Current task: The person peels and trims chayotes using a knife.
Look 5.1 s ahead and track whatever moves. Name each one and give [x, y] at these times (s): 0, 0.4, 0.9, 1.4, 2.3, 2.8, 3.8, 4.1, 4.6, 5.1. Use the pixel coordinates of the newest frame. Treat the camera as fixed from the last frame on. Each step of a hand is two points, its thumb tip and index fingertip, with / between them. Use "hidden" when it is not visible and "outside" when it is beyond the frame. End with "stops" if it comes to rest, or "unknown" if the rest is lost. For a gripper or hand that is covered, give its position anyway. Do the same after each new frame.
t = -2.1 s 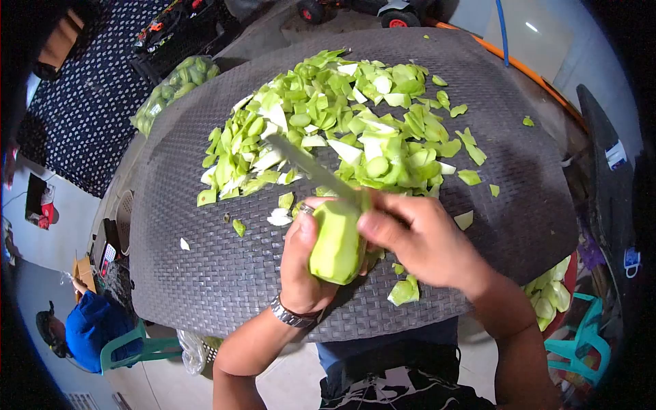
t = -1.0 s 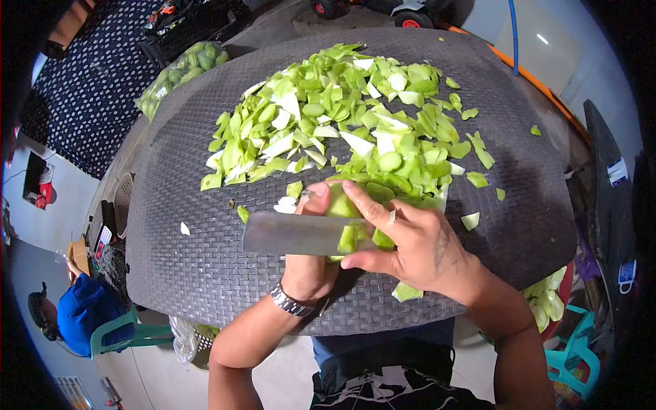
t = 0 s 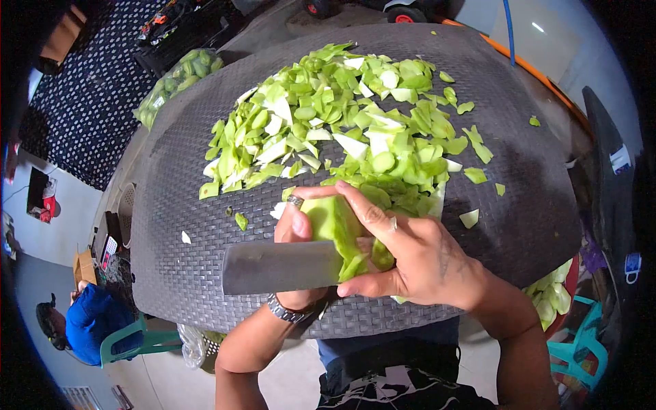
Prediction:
large kitchen knife: [302, 265] [334, 176] [306, 255] [299, 269] [299, 271] [300, 270] [302, 264] [301, 269] [303, 246] [303, 253]
peeled chayote: [330, 225] [341, 246] [317, 212] [320, 221] [321, 222] [322, 223] [332, 218] stops
left hand: [290, 210]/[336, 188] [296, 231]/[346, 191] [281, 188]/[326, 189] [286, 191]/[336, 186] [294, 188]/[343, 190] [294, 191]/[340, 190] [295, 192]/[354, 187] [294, 190]/[355, 189] [297, 198]/[337, 198] [296, 189]/[348, 194]
right hand: [344, 297]/[349, 185] [368, 220]/[357, 197] [336, 283]/[352, 192] [333, 295]/[341, 196] [330, 294]/[336, 195] [332, 294]/[339, 197] [337, 296]/[352, 182] [334, 294]/[348, 183] [343, 279]/[345, 186] [342, 284]/[349, 189]

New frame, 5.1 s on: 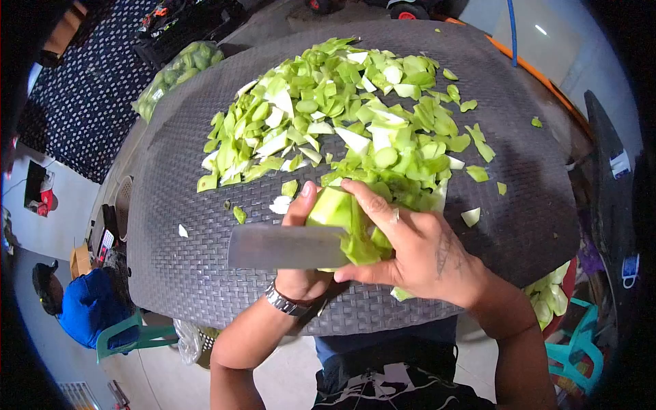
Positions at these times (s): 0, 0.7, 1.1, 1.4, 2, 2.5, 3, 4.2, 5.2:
large kitchen knife: [303, 248] [362, 162] [307, 249] [305, 246] [303, 241] [309, 233] [375, 134] [317, 216] [336, 170]
peeled chayote: [333, 213] [332, 214] [318, 204] [326, 204] [331, 206] [339, 203] [335, 225] [332, 236] [348, 237]
left hand: [297, 182]/[351, 189] [300, 189]/[338, 183] [284, 185]/[324, 177] [295, 189]/[338, 178] [307, 188]/[345, 184] [313, 195]/[344, 187] [301, 196]/[346, 188] [302, 188]/[343, 187] [317, 191]/[349, 192]
right hand: [343, 281]/[352, 184] [406, 164]/[424, 153] [335, 276]/[355, 176] [334, 274]/[353, 178] [338, 273]/[356, 182] [349, 264]/[362, 168] [396, 171]/[389, 189] [354, 257]/[358, 170] [369, 217]/[383, 190]

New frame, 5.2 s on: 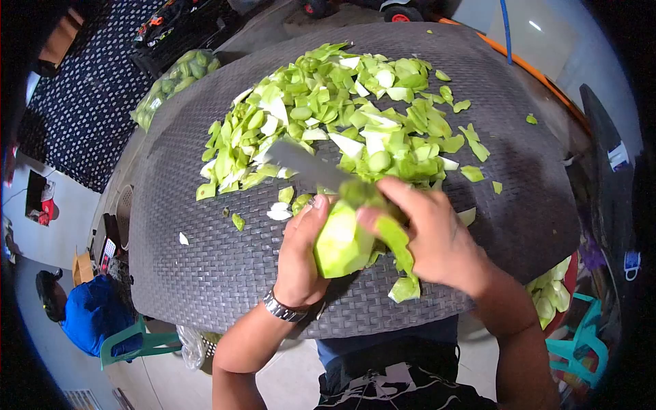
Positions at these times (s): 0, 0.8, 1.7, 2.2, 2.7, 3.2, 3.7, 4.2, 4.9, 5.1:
large kitchen knife: [328, 176] [377, 168] [376, 164] [376, 162] [377, 166] [377, 178] [390, 148] [396, 189] [374, 351] [373, 351]
peeled chayote: [342, 241] [318, 224] [321, 225] [322, 228] [325, 231] [327, 234] [316, 223] [308, 226] [378, 322] [377, 324]
left hand: [310, 197]/[343, 197] [288, 185]/[328, 191] [297, 192]/[335, 196] [304, 199]/[338, 199] [305, 198]/[341, 200] [310, 201]/[345, 202] [290, 189]/[326, 192] [273, 198]/[305, 193] [336, 289]/[367, 283] [341, 290]/[369, 285]
right hand: [361, 221]/[375, 194] [406, 156]/[435, 148] [415, 168]/[415, 153] [398, 167]/[440, 185] [393, 171]/[445, 197] [394, 172]/[441, 195] [404, 172]/[436, 181] [419, 245]/[409, 267] [389, 405]/[421, 301] [393, 404]/[421, 298]

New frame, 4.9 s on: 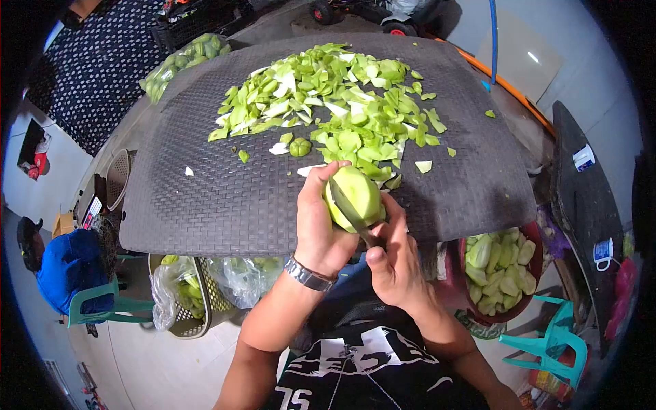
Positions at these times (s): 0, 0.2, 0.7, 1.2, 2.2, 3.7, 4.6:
large kitchen knife: [352, 213] [350, 213] [349, 216] [350, 219] [376, 212] [416, 147] [354, 208]
peeled chayote: [354, 199] [353, 201] [354, 203] [360, 217] [361, 199] [353, 203] [366, 196]
left hand: [326, 166]/[347, 164] [329, 166]/[348, 165] [329, 164]/[351, 169] [328, 177]/[350, 177] [339, 218]/[370, 160] [371, 216]/[338, 180] [370, 223]/[362, 192]
right hand: [366, 254]/[385, 189] [370, 252]/[385, 187] [367, 251]/[381, 188] [358, 259]/[365, 195] [384, 223]/[391, 215] [411, 196]/[408, 199] [370, 231]/[386, 177]

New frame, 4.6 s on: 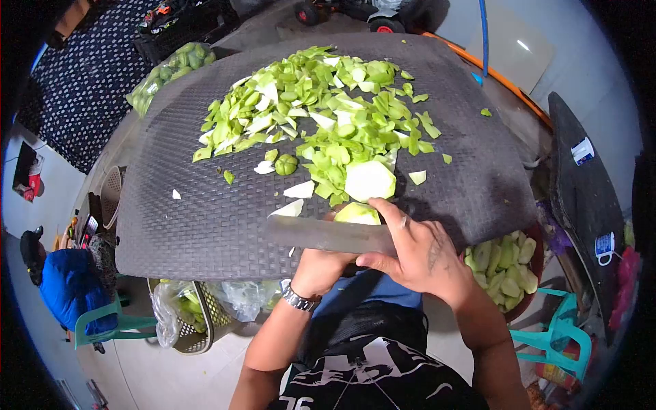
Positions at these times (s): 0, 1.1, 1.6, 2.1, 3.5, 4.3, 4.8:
large kitchen knife: [343, 237] [395, 115] [367, 112] [341, 148] [352, 231] [335, 234] [332, 235]
peeled chayote: [357, 216] [293, 242] [285, 216] [284, 153] [283, 178] [297, 190] [296, 204]
left hand: [362, 246]/[352, 212] [289, 235]/[293, 213] [273, 208]/[284, 193] [252, 128]/[292, 123] [241, 157]/[283, 145] [260, 170]/[289, 161] [257, 193]/[282, 175]
right hand: [361, 260]/[377, 200] [392, 120]/[402, 146] [395, 132]/[383, 166] [363, 185]/[361, 161] [373, 267]/[365, 228] [363, 262]/[361, 222] [358, 265]/[360, 227]

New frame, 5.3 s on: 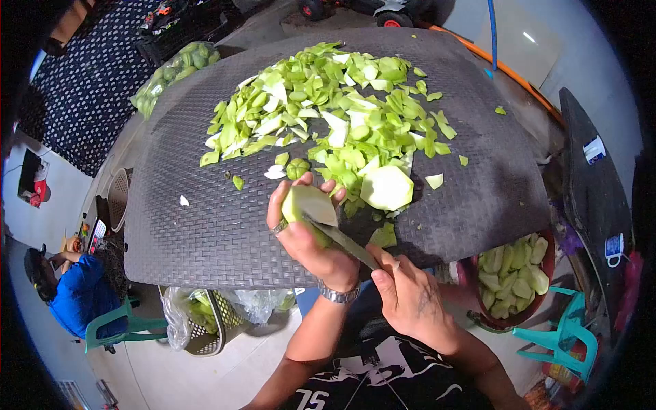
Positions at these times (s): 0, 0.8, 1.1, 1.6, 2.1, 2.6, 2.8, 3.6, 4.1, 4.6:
large kitchen knife: [348, 245] [377, 230] [378, 233] [388, 239] [375, 250] [403, 216] [455, 212] [474, 191] [417, 208] [366, 238]
peeled chayote: [309, 212] [318, 207] [326, 210] [330, 232] [336, 211] [335, 223] [391, 263] hidden hidden hidden
peeled chayote half: [386, 189] [386, 189] [386, 189] [386, 189] [386, 189] [386, 189] [386, 189] [393, 188] [394, 219] [383, 213]
left hand: [284, 222]/[280, 182] [284, 184]/[320, 172] [296, 179]/[336, 175] [321, 197]/[350, 208] [298, 186]/[339, 180] [334, 221]/[348, 197] [399, 265]/[403, 238] [401, 198]/[386, 167] [410, 220]/[404, 188] [392, 240]/[382, 209]
right hand: [375, 275]/[376, 248] [396, 266]/[402, 254] [393, 268]/[401, 257] [416, 259]/[424, 243] [385, 264]/[382, 280] [416, 225]/[406, 247] [458, 237]/[447, 254] [457, 233]/[458, 219] [424, 235]/[449, 208] [379, 264]/[405, 200]

